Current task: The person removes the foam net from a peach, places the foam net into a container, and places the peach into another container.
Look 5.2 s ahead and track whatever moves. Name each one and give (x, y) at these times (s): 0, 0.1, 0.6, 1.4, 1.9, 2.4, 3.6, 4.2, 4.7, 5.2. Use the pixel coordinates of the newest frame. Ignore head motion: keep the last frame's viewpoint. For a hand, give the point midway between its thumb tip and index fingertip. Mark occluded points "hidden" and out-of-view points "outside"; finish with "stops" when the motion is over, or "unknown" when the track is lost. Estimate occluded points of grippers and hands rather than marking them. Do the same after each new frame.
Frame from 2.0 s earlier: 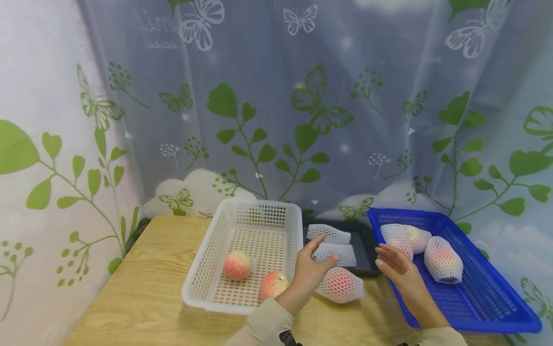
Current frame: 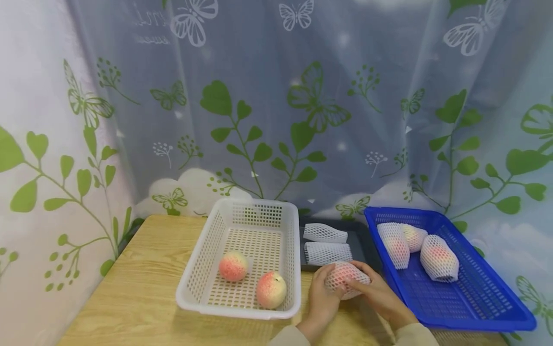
pink and yellow peach: (344, 278) (347, 275) (352, 265) (352, 261) (351, 264) (347, 265) (325, 256) (284, 245) (269, 250) (268, 256)
white foam net: (347, 279) (348, 276) (351, 265) (351, 263) (352, 266) (350, 267) (347, 258) (347, 239) (332, 232) (325, 244)
left hand: (337, 270) (338, 267) (333, 251) (321, 249) (330, 254) (332, 256) (322, 248) (283, 237) (269, 242) (268, 247)
right hand: (344, 265) (345, 262) (352, 253) (355, 249) (355, 251) (354, 253) (360, 244) (359, 231) (344, 225) (336, 235)

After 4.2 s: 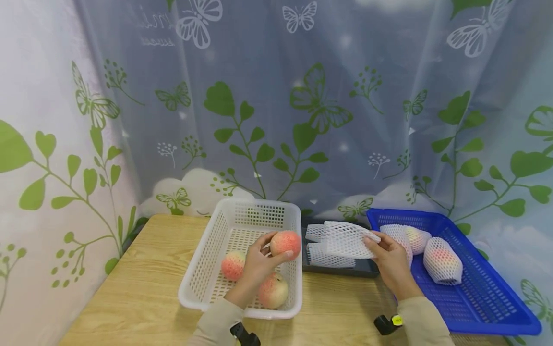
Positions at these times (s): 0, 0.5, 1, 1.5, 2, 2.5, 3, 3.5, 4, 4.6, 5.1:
pink and yellow peach: (286, 245) (271, 250) (270, 256) (269, 247) (270, 241) (273, 253) (272, 256) (271, 257) (274, 263) stops
white foam net: (349, 240) (334, 232) (327, 245) (326, 253) stops
left hand: (285, 237) (271, 243) (270, 247) (269, 238) (271, 232) (275, 244) (273, 247) (271, 246) (271, 244) (291, 227) (327, 234)
right hand: (361, 232) (346, 226) (338, 236) (337, 245) (337, 246) (336, 245) (337, 245) (336, 243) (338, 238) (356, 221) (386, 216)

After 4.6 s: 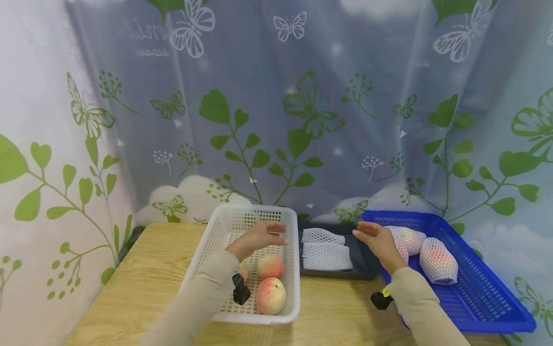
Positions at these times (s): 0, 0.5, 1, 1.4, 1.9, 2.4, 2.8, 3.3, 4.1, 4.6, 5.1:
left hand: (288, 231) (324, 237) (361, 257) (378, 275) (392, 287) (394, 291) (394, 290) (394, 291) (394, 291) (388, 284) (362, 255)
right hand: (352, 224) (381, 218) (402, 229) (398, 239) (395, 247) (395, 250) (394, 252) (391, 251) (396, 248) (398, 242) (394, 229)

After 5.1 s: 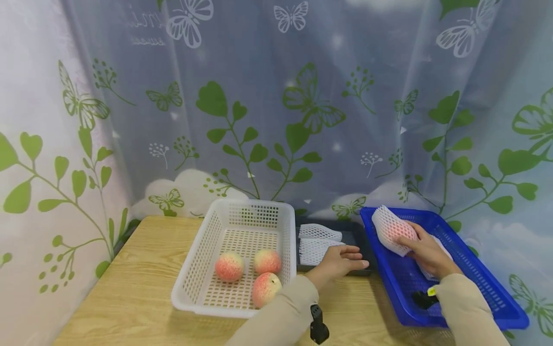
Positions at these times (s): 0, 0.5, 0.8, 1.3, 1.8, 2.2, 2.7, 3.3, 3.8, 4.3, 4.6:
pink and yellow peach: (397, 235) (377, 237) (361, 249) (348, 274) (338, 289) (334, 292) (334, 288) stops
white foam net: (394, 232) (372, 234) (356, 248) (344, 273) (334, 289) stops
left hand: (359, 252) (336, 226) (329, 227) (333, 257) (328, 274) (323, 277) (321, 275) (324, 273) (323, 273) (315, 273) (315, 274)
right hand: (391, 227) (372, 229) (358, 240) (348, 262) (343, 275) (338, 279) (339, 275) stops

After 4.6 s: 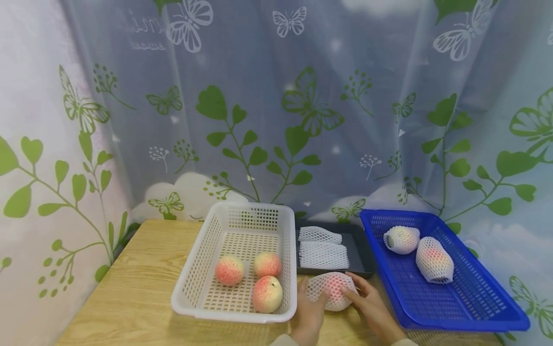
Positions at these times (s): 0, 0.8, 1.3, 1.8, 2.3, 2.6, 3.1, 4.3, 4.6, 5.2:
left hand: (315, 277) (333, 265) (318, 245) (286, 231) (268, 231) (265, 232) (287, 231) (332, 272) (328, 281) (327, 282)
right hand: (341, 275) (351, 262) (372, 247) (390, 245) (396, 247) (397, 247) (385, 247) (343, 267) (339, 273) (335, 273)

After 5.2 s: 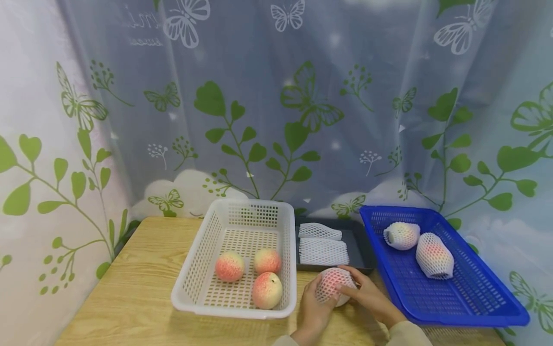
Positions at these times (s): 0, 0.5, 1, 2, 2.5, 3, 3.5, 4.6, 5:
pink and yellow peach: (336, 285) (341, 280) (349, 265) (343, 260) (339, 261) (333, 263) (327, 260) (296, 242) (275, 230)
white foam net: (336, 285) (339, 281) (345, 266) (342, 264) (341, 265) (336, 267) (333, 264) (331, 242) (335, 233)
left hand: (327, 278) (332, 274) (329, 255) (319, 255) (322, 256) (323, 257) (318, 254) (295, 235) (274, 224)
right hand: (334, 270) (339, 266) (349, 252) (351, 249) (351, 252) (347, 253) (347, 251) (346, 233) (349, 228)

